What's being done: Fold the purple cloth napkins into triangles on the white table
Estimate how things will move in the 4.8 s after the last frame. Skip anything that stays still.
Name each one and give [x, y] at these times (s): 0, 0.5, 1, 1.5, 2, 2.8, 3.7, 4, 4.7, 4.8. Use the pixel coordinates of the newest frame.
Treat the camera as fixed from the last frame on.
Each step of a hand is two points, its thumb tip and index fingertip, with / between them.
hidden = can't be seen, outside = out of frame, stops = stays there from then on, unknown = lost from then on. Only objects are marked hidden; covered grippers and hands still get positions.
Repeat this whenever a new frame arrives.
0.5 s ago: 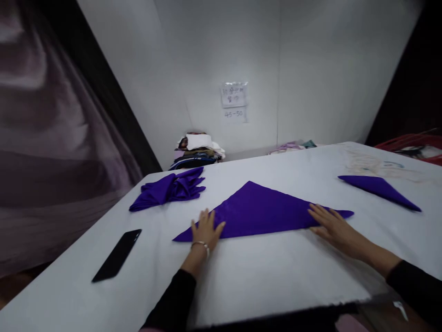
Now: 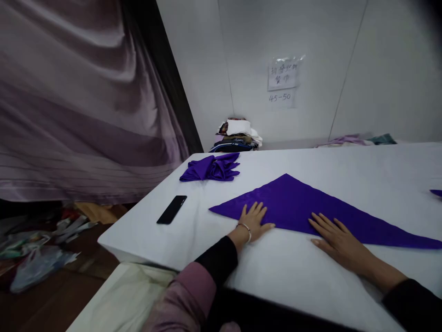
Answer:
large purple triangular cloth napkin: [294, 206] [294, 206] [294, 206] [294, 206] [294, 206] [294, 206] [282, 189] [287, 192] stops
left hand: [274, 224]/[267, 208] [226, 202]/[219, 195] [269, 200]/[261, 190] [258, 204]/[253, 193] unknown

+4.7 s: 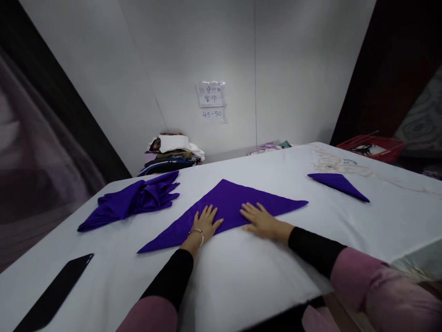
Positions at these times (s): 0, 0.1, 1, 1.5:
left hand: [221, 219]/[217, 208] [221, 219]/[217, 208] [222, 220]/[218, 209] [205, 226]/[197, 216]
right hand: [246, 226]/[243, 209] [242, 235]/[236, 216] [237, 233]/[232, 215] [241, 234]/[236, 218]

